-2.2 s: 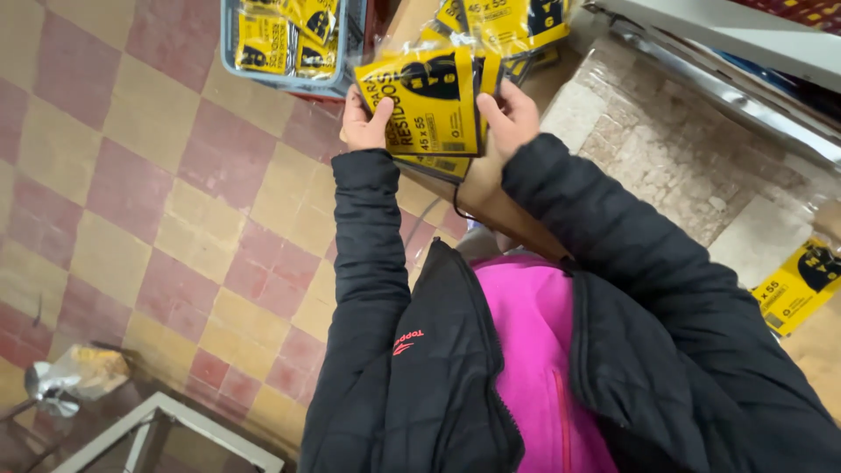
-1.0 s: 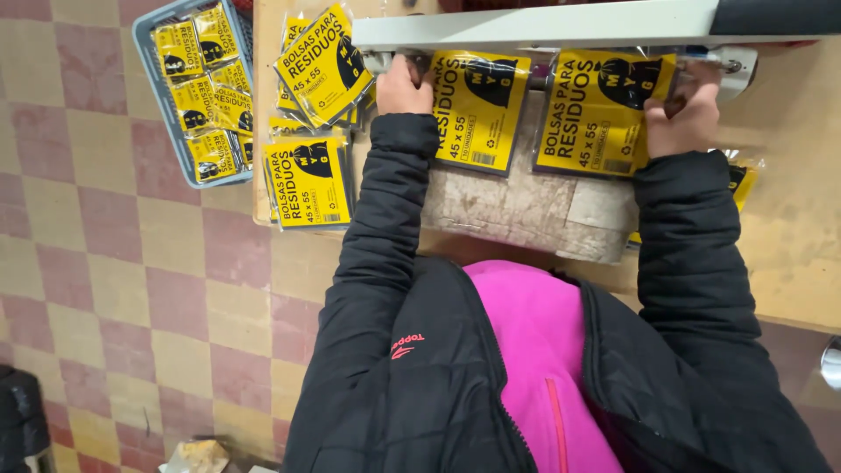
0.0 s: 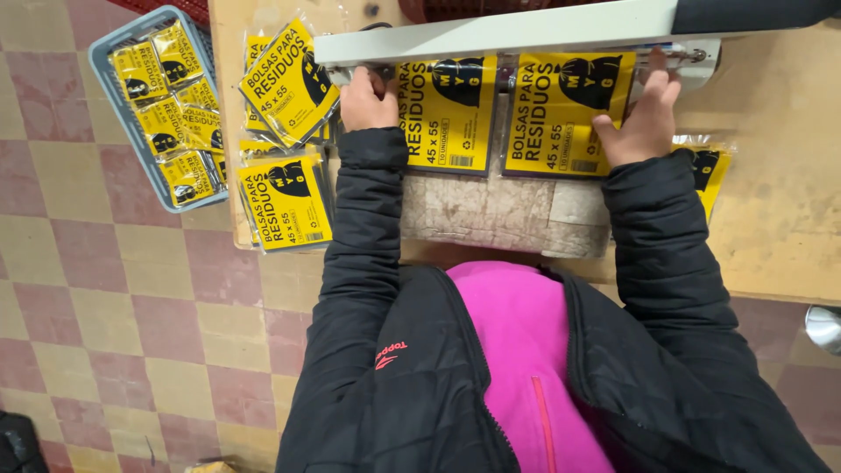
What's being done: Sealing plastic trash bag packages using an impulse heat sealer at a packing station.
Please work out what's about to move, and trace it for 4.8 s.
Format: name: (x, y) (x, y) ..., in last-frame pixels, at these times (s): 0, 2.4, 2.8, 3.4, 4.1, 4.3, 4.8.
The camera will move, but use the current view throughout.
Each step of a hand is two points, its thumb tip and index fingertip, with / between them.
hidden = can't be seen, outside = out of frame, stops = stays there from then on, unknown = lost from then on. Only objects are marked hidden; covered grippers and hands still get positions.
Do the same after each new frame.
heat sealer lever arm: (552, 26) hidden hidden (507, 28) outside stops
yellow trash bag package: (447, 114) (447, 107) (447, 107) (447, 107) (441, 93) (440, 110) (461, 115)
yellow trash bag package: (566, 114) (556, 115) (556, 115) (556, 115) (556, 87) (539, 97) (629, 145)
yellow trash bag package: (288, 202) (291, 194) (303, 184) (275, 202) stops
left hand: (388, 85)/(378, 89) (275, 197)/(235, 198) (279, 179)/(243, 173) (438, 109)/(390, 82) (424, 97)/(401, 81) (417, 119)/(395, 101) (435, 128)/(430, 104)

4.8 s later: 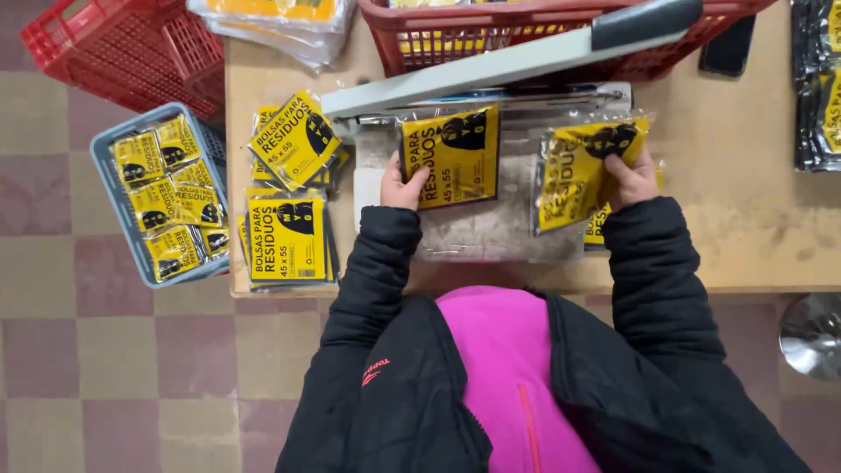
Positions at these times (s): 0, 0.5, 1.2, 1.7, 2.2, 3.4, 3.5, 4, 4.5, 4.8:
yellow trash bag package: (449, 158) (529, 182) hidden hidden hidden hidden hidden hidden hidden hidden
yellow trash bag package: (586, 173) (547, 186) (653, 213) (641, 191) stops
yellow trash bag package: (288, 238) (288, 238) (302, 211) (297, 232) (293, 233) (417, 154) (417, 152) (419, 148) stops
yellow trash bag package: hidden hidden hidden hidden (345, 215) (520, 154) (518, 148) (516, 147) (515, 145) (511, 131)
left hand: (428, 172)/(423, 154) (495, 175)/(502, 162) (304, 213)/(275, 207) (275, 228)/(256, 224) (280, 236)/(265, 230) (376, 122)/(372, 121) (370, 121)/(363, 122) (374, 114)/(361, 118) (373, 111)/(360, 122) (371, 108)/(360, 122)
right hand: (604, 159)/(610, 132) (580, 174)/(587, 149) (692, 199)/(697, 190) (351, 243)/(347, 225) (345, 211)/(350, 201) (559, 112)/(567, 111) (560, 109)/(567, 107) (557, 107)/(574, 102) (557, 108)/(575, 103) (564, 94)/(578, 96)

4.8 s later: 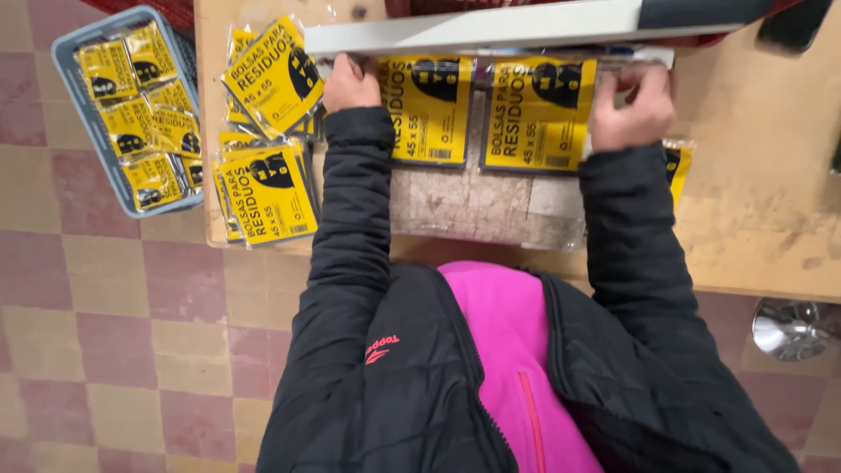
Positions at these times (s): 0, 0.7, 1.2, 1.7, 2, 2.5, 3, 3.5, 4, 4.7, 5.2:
heat sealer lever arm: (532, 25) (496, 47) (490, 61) (510, 51) (511, 49) (545, 59) (506, 65) (515, 19) outside stops
yellow trash bag package: (426, 110) (426, 121) (426, 121) (426, 121) (426, 121) (426, 121) (426, 121) (426, 121) (457, 75) (455, 120) (475, 122)
yellow trash bag package: (537, 114) (540, 130) (540, 130) (540, 130) (540, 130) (540, 130) (540, 130) (540, 130) (575, 38) (527, 112) (514, 144)
yellow trash bag package: (269, 196) (269, 196) (269, 196) (269, 196) (271, 205) (298, 198) (245, 159) stops
left hand: (370, 60)/(356, 77) (443, 140)/(426, 117) (442, 148)/(426, 125) (236, 161)/(227, 168) (261, 199)/(215, 197) (264, 178)/(247, 186) (417, 141)/(375, 120) (431, 96)/(387, 74) (420, 82)/(400, 70) (419, 116)/(422, 109) (435, 114)/(432, 95)
right hand: (608, 73)/(625, 79) (523, 45)/(548, 28) (529, 66)/(548, 49) (564, 60)/(576, 43) (574, 60)/(583, 45) (585, 69)/(595, 53) (546, 64)/(562, 48) (573, 22)/(594, 9) (567, 88)/(627, 56) (553, 141)/(570, 133) (515, 175)/(526, 161)

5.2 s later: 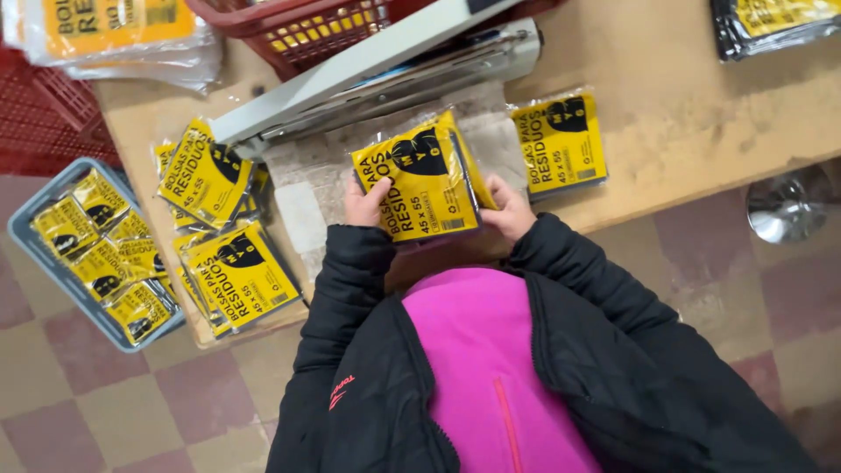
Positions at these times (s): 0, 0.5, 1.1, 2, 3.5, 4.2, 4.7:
yellow trash bag package: (417, 180) (461, 206) (484, 193) (560, 158) (569, 147) stops
yellow trash bag package: (470, 177) (470, 211) (490, 197) (562, 165) hidden hidden hidden
yellow trash bag package: (240, 276) (240, 276) (240, 276) (240, 276) (334, 202) (358, 211) (345, 179)
yellow trash bag package: hidden hidden hidden hidden (352, 187) (414, 189) (461, 156)
left hand: (388, 180)/(379, 164) (409, 174)/(415, 173) (433, 172)/(424, 169) (379, 190)/(364, 168) (293, 209)/(271, 200) (315, 219)/(314, 216) (289, 143)/(289, 146)
right hand: (480, 206)/(485, 190) (489, 195)/(495, 165) (513, 178)/(518, 163) (588, 152)/(599, 152) (388, 172)/(374, 145) (458, 193)/(457, 190) (483, 88)/(489, 93)

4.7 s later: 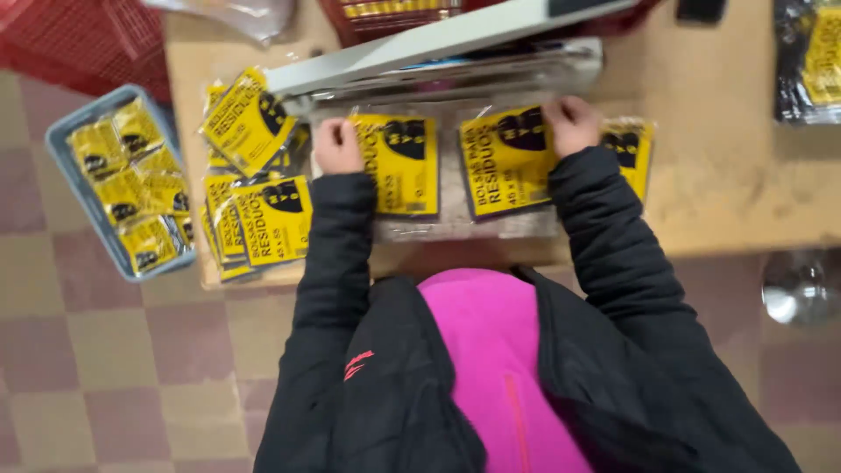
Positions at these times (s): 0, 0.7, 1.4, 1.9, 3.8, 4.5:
heat sealer lever arm: (453, 37) (453, 37) (453, 37) (452, 62) (465, 76) (487, 73)
yellow trash bag package: (394, 164) (394, 157) (391, 150) (407, 142) stops
yellow trash bag package: (510, 162) (489, 143) (486, 137) (504, 127) stops
left hand: (346, 120)/(345, 122) (338, 127)/(325, 125) (337, 118)/(325, 124) (383, 121)/(363, 141) (263, 194)/(252, 202) (413, 155)/(365, 126)
right hand: (546, 100)/(549, 105) (523, 88)/(532, 84) (556, 62)/(554, 79) (487, 38)/(512, 26) (547, 66)/(553, 55) (536, 29)/(543, 30)

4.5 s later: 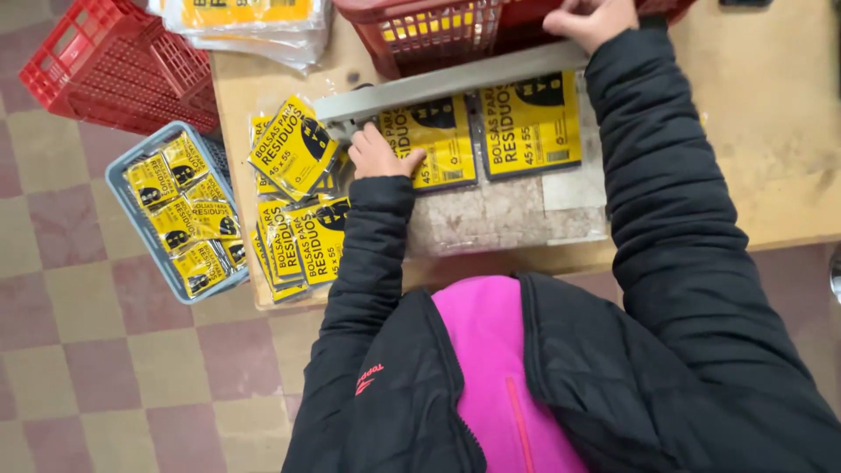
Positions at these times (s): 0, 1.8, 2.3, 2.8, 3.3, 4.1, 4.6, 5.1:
heat sealer lever arm: (493, 72) (384, 117) stops
yellow trash bag package: (428, 145) (623, 176) (660, 161) stops
yellow trash bag package: (531, 125) (619, 182) hidden hidden hidden hidden hidden hidden
yellow trash bag package: (323, 239) (323, 239) (317, 232) (316, 223) (299, 241) (405, 212) (396, 167) (408, 151)
yellow trash bag package: hidden hidden hidden hidden (331, 222) (514, 189) (504, 148) (502, 131)
left hand: (422, 156)/(372, 127) (368, 200)/(361, 186) (303, 221)/(259, 224) (286, 200)/(273, 200) (281, 250)/(266, 251) (362, 176)/(359, 178) (352, 134)/(337, 139) (358, 119)/(347, 122)
right hand: (550, 18)/(558, 18) (662, 159)/(676, 136) (460, 179)/(462, 171) (394, 227)/(390, 219) (372, 197)/(359, 187) (568, 144)/(561, 155) (543, 86)/(544, 85) (545, 72)/(543, 67)

